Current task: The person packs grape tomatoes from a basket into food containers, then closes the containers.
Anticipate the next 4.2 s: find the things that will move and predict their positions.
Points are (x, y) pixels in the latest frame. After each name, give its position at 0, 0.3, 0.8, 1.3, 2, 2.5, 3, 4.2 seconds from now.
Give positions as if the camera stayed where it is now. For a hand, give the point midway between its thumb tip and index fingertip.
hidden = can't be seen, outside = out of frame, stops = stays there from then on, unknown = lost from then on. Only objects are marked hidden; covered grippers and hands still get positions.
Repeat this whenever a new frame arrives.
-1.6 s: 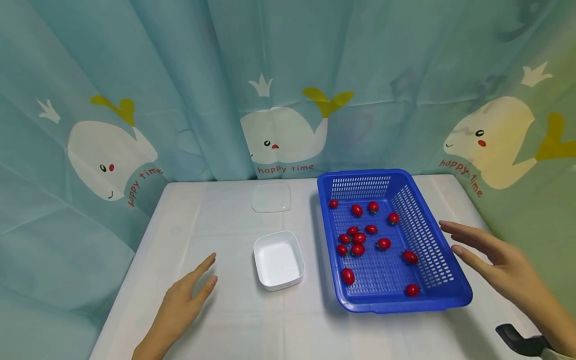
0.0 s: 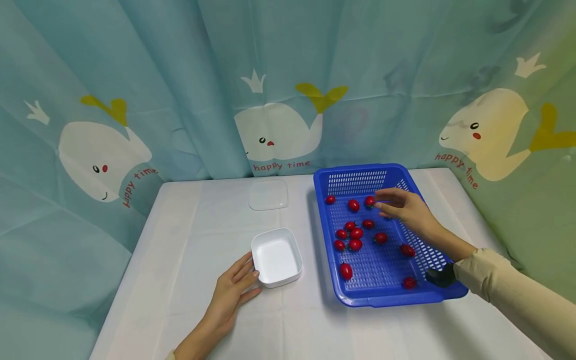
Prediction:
right hand: (376, 200) (369, 200) (365, 200) (362, 203) (356, 202) (352, 205) (351, 197) (352, 204)

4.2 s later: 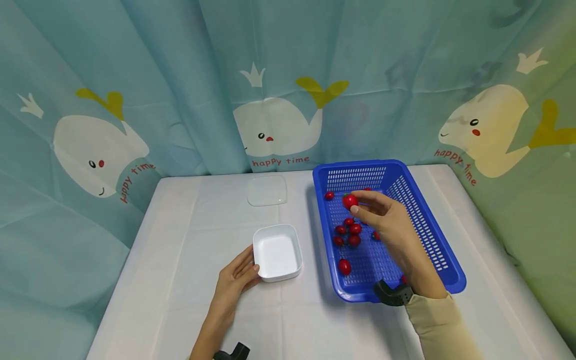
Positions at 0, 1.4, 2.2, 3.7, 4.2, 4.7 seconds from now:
red grape tomato: (350, 201) (297, 228) (274, 241) (268, 254) stops
right hand: (351, 201) (299, 229) (272, 243) (267, 257) stops

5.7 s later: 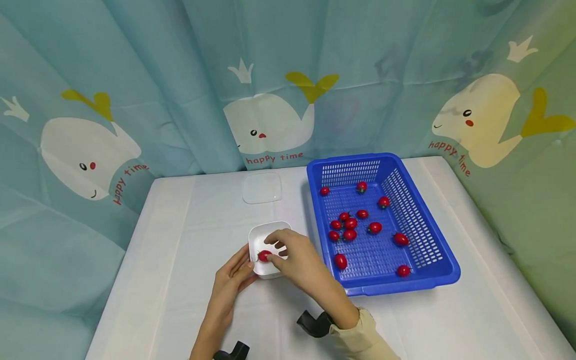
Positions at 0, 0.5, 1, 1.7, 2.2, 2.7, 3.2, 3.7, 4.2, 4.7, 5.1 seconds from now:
red grape tomato: (362, 187) (362, 187) (362, 187) (362, 187) (362, 187) (363, 185) (357, 186) (355, 186) (354, 187) (348, 188) (330, 192)
right hand: (266, 251) (287, 248) (316, 236) (352, 200) (360, 190) (363, 189) (359, 191) (358, 191) (356, 190) (349, 191) (330, 195)

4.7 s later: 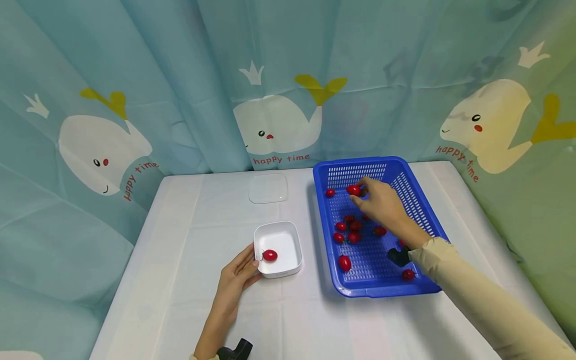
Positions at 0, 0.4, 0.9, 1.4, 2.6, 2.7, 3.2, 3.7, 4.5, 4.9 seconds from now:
red grape tomato: (354, 190) (335, 193) (314, 202) (297, 218) (270, 236) stops
right hand: (355, 193) (335, 197) (312, 206) (296, 223) (269, 240) (268, 242) (270, 245) (268, 244) (270, 243) (271, 240)

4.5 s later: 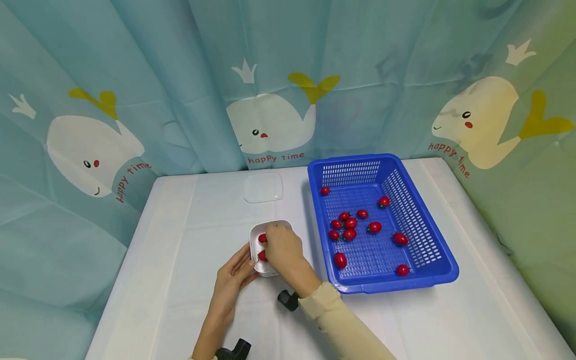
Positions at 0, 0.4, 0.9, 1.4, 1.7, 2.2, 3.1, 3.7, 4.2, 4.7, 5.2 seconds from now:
red grape tomato: (340, 260) (340, 260) (340, 260) (340, 260) (340, 260) (340, 260) (342, 269) (343, 276) (343, 277) (342, 275) (341, 262)
right hand: (266, 242) (267, 239) (277, 238) (305, 232) (318, 229) (330, 235) (339, 263) (342, 272) (342, 277) (341, 280) (339, 264)

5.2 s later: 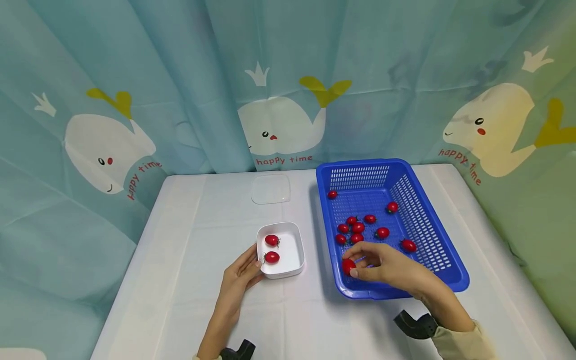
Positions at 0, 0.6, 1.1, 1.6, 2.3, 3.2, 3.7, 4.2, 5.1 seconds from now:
red grape tomato: (349, 266) (321, 257) (291, 249) (278, 243) (271, 243) (267, 248) stops
right hand: (346, 269) (319, 259) (289, 249) (274, 245) (266, 244) (264, 249) (264, 250) (271, 249) (301, 228)

